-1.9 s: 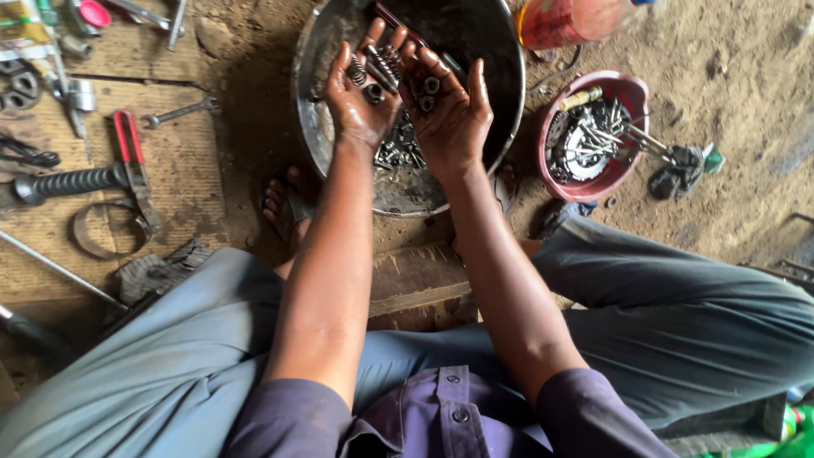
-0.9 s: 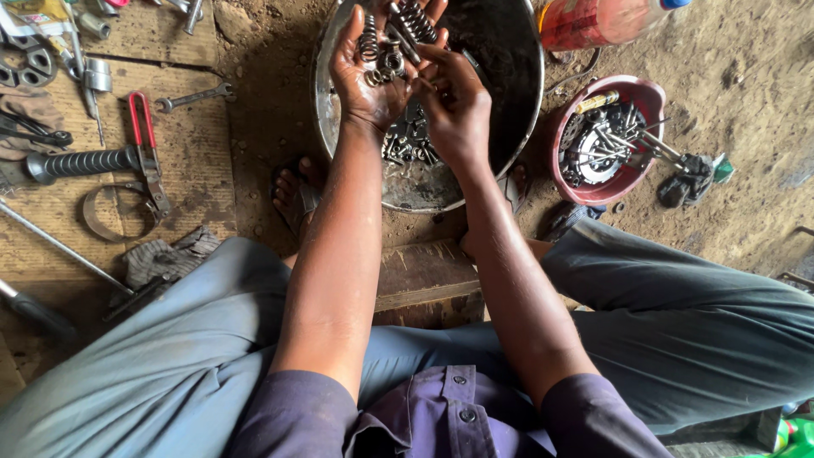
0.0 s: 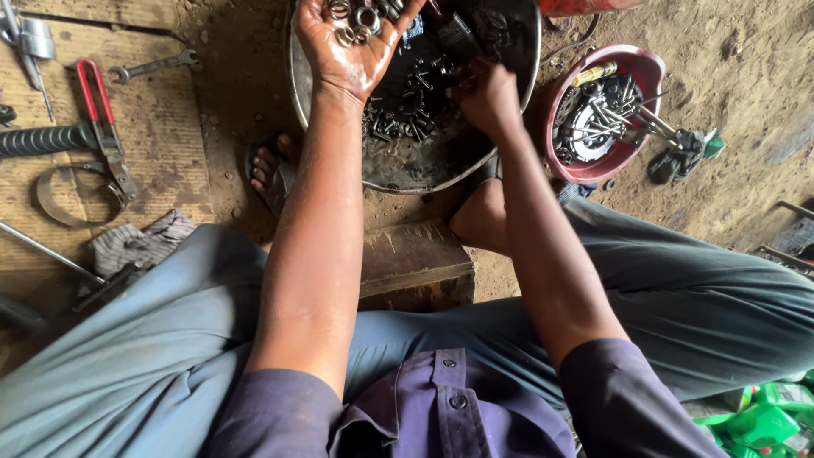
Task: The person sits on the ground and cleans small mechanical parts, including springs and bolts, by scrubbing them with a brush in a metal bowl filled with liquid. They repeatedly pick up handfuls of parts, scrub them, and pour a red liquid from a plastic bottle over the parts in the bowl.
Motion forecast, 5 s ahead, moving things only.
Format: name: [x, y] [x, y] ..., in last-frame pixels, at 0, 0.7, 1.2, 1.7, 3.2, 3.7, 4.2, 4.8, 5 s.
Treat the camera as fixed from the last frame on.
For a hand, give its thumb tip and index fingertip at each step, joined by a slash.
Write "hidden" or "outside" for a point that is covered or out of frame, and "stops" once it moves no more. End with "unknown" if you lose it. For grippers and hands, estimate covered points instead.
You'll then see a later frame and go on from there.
handful of metal springs, nuts and bolts: [364, 15] [355, 15] [350, 14] [351, 10] hidden hidden hidden [352, 3] outside
right hand: [453, 84]/[462, 67] [450, 110]/[447, 97] [443, 117]/[439, 97] [444, 100]/[441, 87] [418, 146]/[415, 109] [401, 118]/[402, 87] [411, 104]/[411, 93] [429, 71]/[431, 69] [415, 49]/[422, 44]

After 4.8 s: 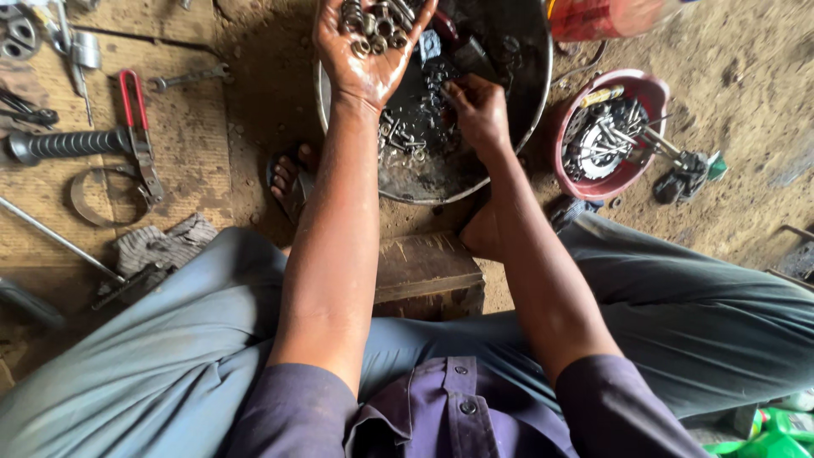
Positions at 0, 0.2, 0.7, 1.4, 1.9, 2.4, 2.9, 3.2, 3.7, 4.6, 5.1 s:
handful of metal springs, nuts and bolts: [376, 23] [389, 14] [395, 6] [407, 1] outside [442, 50] [430, 54] [435, 54] [442, 61] [443, 60] [433, 62]
plastic bottle with red label and blue cap: [613, 15] [613, 15] [613, 15] [623, 11] [656, 41] outside [792, 48] [798, 36] [806, 33] [810, 41] [800, 62]
left hand: outside outside outside outside outside [404, 3]/outside [395, 7]/outside [402, 6]/outside [413, 9]/outside [417, 4]/outside outside
right hand: [443, 88]/[444, 87] [433, 66]/[440, 62] [467, 64]/[472, 57] [595, 51]/outside [663, 42]/[679, 53] [661, 65]/[710, 24] [589, 47]/outside [607, 43]/outside [606, 40]/outside [599, 40]/outside [588, 59]/outside

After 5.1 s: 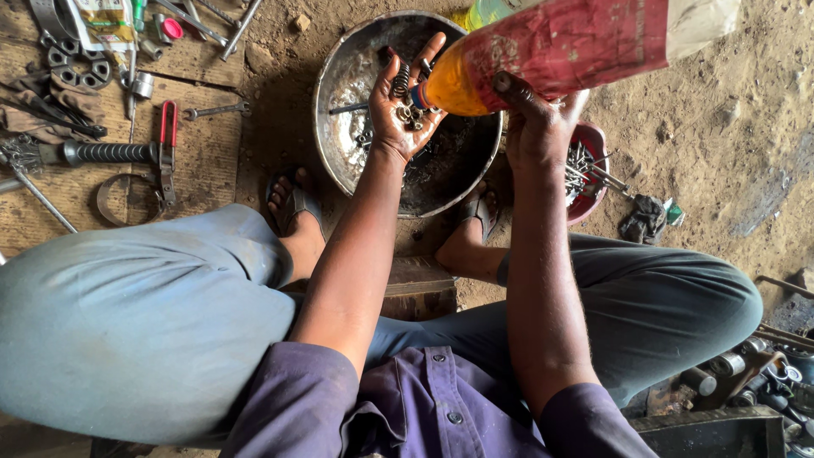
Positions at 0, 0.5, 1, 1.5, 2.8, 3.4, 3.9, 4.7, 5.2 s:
handful of metal springs, nuts and bolts: [408, 102] [409, 93] [408, 93] [414, 93] [422, 99] [423, 103] [422, 103] [431, 111] [429, 111]
plastic bottle with red label and blue cap: [579, 47] [583, 46] [592, 45] [610, 48] [612, 48] [632, 46] [632, 48] [605, 43] [605, 44]
left hand: [390, 58]/[440, 39] [381, 53]/[431, 28] [382, 54]/[433, 27] [385, 54]/[435, 28] [397, 64]/[443, 39] [400, 68]/[447, 48] [401, 68]/[448, 55] [408, 67]/[455, 76] [421, 80]/[444, 73]
right hand: [509, 87]/[570, 41] [512, 94]/[570, 44] [522, 89]/[580, 47] [535, 84]/[596, 49] [542, 83]/[610, 49] [565, 75]/[631, 45] [565, 77]/[634, 41] [535, 74]/[595, 39] [541, 69]/[597, 34]

